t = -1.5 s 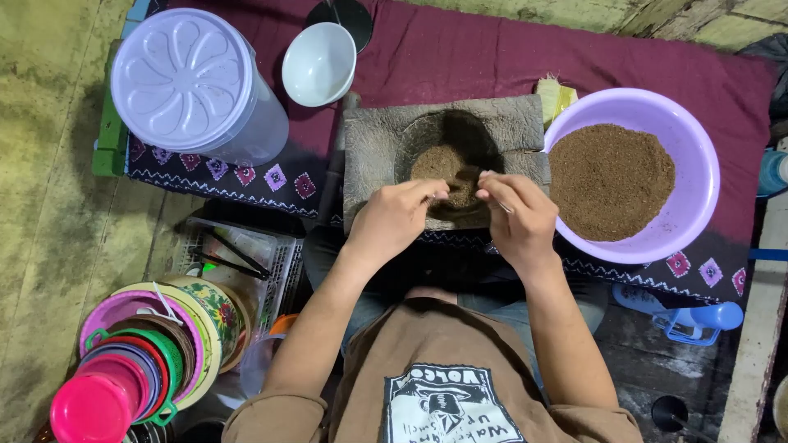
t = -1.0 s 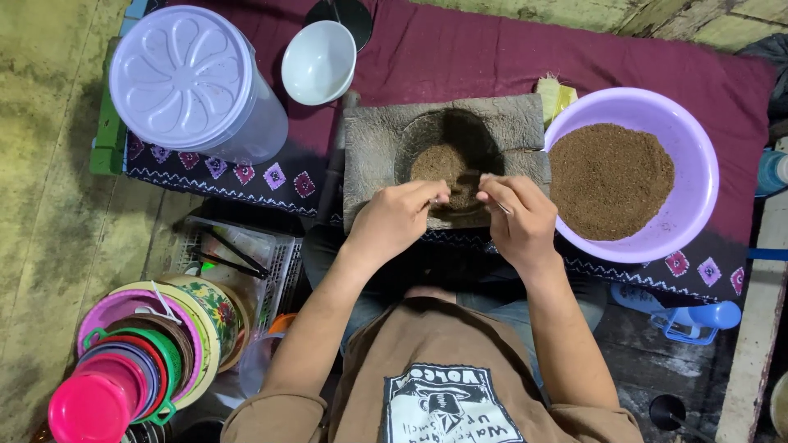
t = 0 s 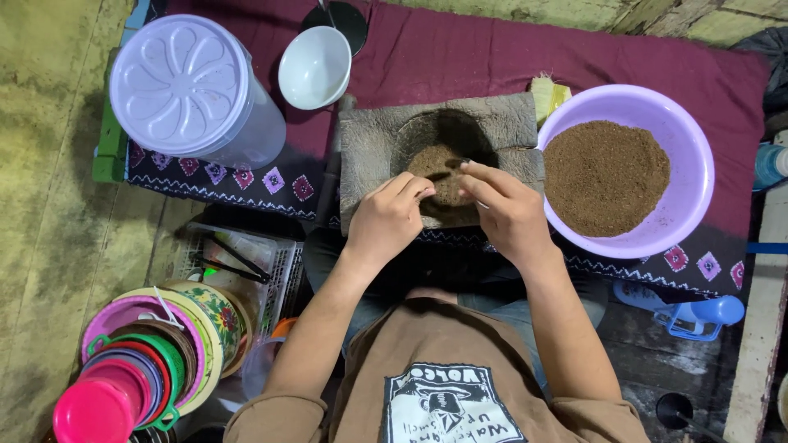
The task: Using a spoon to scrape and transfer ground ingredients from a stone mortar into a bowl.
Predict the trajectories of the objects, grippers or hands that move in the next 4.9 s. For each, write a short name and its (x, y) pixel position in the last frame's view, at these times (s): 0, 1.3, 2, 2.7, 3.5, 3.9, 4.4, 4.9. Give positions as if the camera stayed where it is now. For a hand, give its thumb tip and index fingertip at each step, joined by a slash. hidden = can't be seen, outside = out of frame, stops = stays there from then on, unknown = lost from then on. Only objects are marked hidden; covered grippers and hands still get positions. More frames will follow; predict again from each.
metal spoon: (427, 182) (428, 189) (411, 180) (426, 179) (424, 190) (427, 189) (420, 189) (424, 196)
metal spoon: (468, 172) (470, 177) (465, 190) (469, 166) (468, 181) (469, 183) (471, 193) (469, 181)
left hand: (420, 188)/(429, 192) (419, 188)/(432, 187) (417, 176)/(422, 171) (426, 187)/(430, 189) (415, 184)/(430, 185) (419, 190)/(432, 189) (413, 189)/(432, 185) (415, 193)/(432, 193)

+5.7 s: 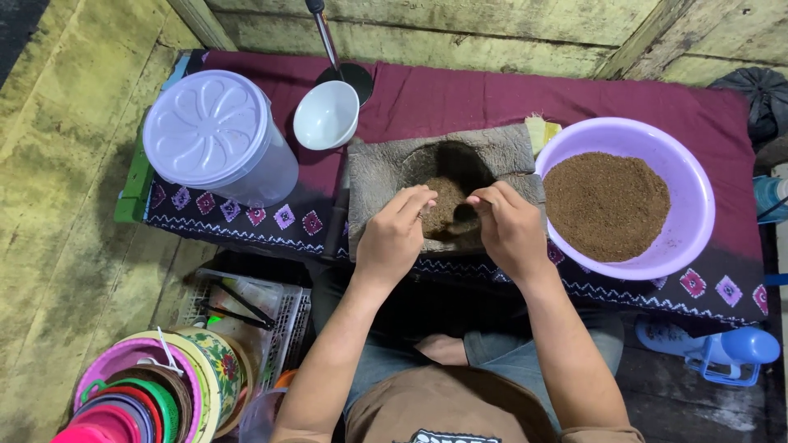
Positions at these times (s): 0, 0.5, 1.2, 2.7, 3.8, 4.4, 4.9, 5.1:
metal spoon: (425, 206) (434, 209) (433, 209) (428, 198) (420, 209) (408, 212) (414, 154) (425, 160)
metal spoon: (473, 207) (470, 196) (472, 199) (463, 191) (467, 216) (473, 224) (489, 219) (487, 215)
rectangular gray stone mortar: (445, 192) (445, 192) (445, 192) (445, 192) (445, 192) (445, 192) (449, 208) (450, 212)
left hand: (417, 203)/(438, 196) (426, 210)/(438, 211) (427, 210)/(439, 209) (411, 208)/(436, 199) (422, 202)/(439, 201) (407, 203)/(418, 202) (425, 156)/(423, 150) (430, 166)/(426, 159)
right hand: (472, 197)/(469, 200) (466, 198)/(462, 198) (470, 198)/(465, 200) (467, 210)/(454, 198) (471, 212)/(461, 209) (477, 220)/(471, 222) (498, 212)/(494, 218) (503, 216)/(495, 213)

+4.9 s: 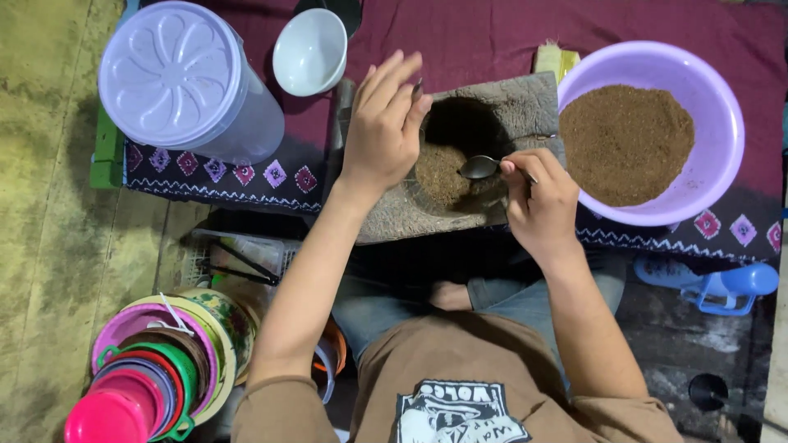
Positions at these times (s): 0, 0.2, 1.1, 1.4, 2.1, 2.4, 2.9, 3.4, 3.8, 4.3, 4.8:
metal spoon: (414, 96) (426, 102) (423, 101) (425, 98) (427, 130) (430, 132) (434, 135) (427, 130) (421, 135) (424, 131) (418, 118)
metal spoon: (500, 169) (497, 163) (482, 177) (472, 190) (464, 190) (468, 192) (652, 124) (685, 134) (544, 126) (478, 141) (452, 145)
rectangular gray stone mortar: (453, 156) (452, 157) (446, 162) (449, 164) (470, 161) (473, 159) (485, 165) (478, 161) (468, 169) (471, 164) (461, 147)
left hand: (427, 98)/(424, 91) (433, 110)/(428, 101) (430, 112)/(425, 112) (432, 109)/(425, 114) (440, 103)/(430, 120) (441, 101)/(432, 119) (446, 103)/(436, 122) (436, 99)/(425, 119) (429, 105)/(422, 121) (429, 104)/(422, 123) (431, 88)/(420, 111)
right hand: (510, 160)/(506, 168) (516, 164)/(506, 161) (510, 185)/(507, 176) (497, 186)/(504, 190) (492, 184)/(479, 190) (496, 182)/(481, 188) (680, 130)/(678, 141) (704, 142)/(693, 142) (562, 142)/(566, 147) (504, 156)/(501, 150) (481, 153)/(467, 137)

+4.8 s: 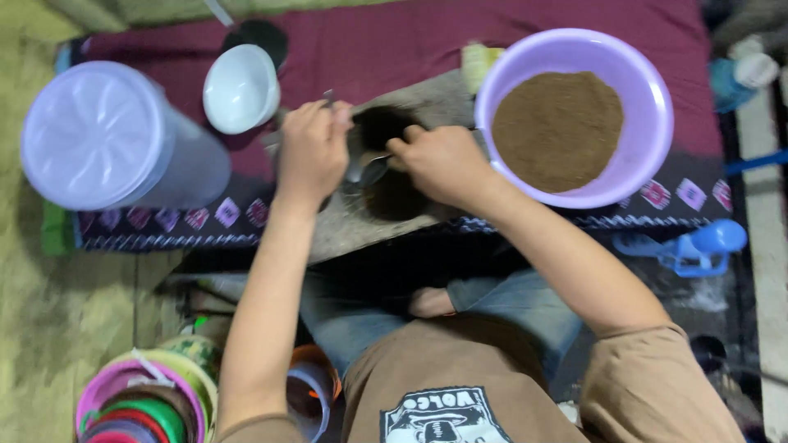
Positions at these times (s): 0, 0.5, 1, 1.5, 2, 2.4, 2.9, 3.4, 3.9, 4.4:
metal spoon: (387, 158) (390, 158) (399, 164) (407, 167) (405, 161) (394, 138) (403, 166) (404, 177) (403, 166) (386, 155)
right hand: (416, 162)/(400, 148) (413, 148)/(419, 151) (420, 152)/(412, 148) (422, 170)/(428, 154) (421, 154)/(438, 166) (397, 130)/(426, 139) (422, 154)/(433, 158) (426, 165)/(443, 175) (415, 154)/(432, 160) (392, 149)/(416, 154)

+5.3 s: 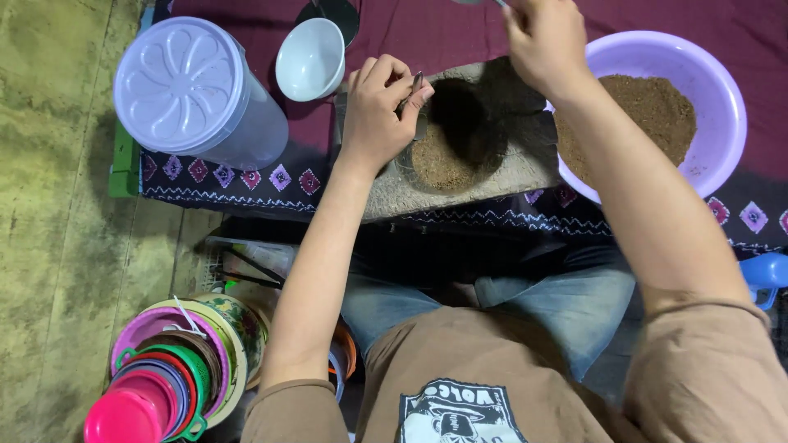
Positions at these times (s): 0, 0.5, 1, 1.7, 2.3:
metal spoon: (496, 2) (459, 9) (460, 12) (459, 16) (455, 17)
left hand: (429, 89)/(414, 96) (425, 82)/(415, 51) (436, 86)/(424, 66) (417, 71)/(414, 68) (420, 65)/(414, 66)
right hand: (509, 9)/(529, 29) (478, 8)/(490, 26) (474, 11)/(486, 26) stops

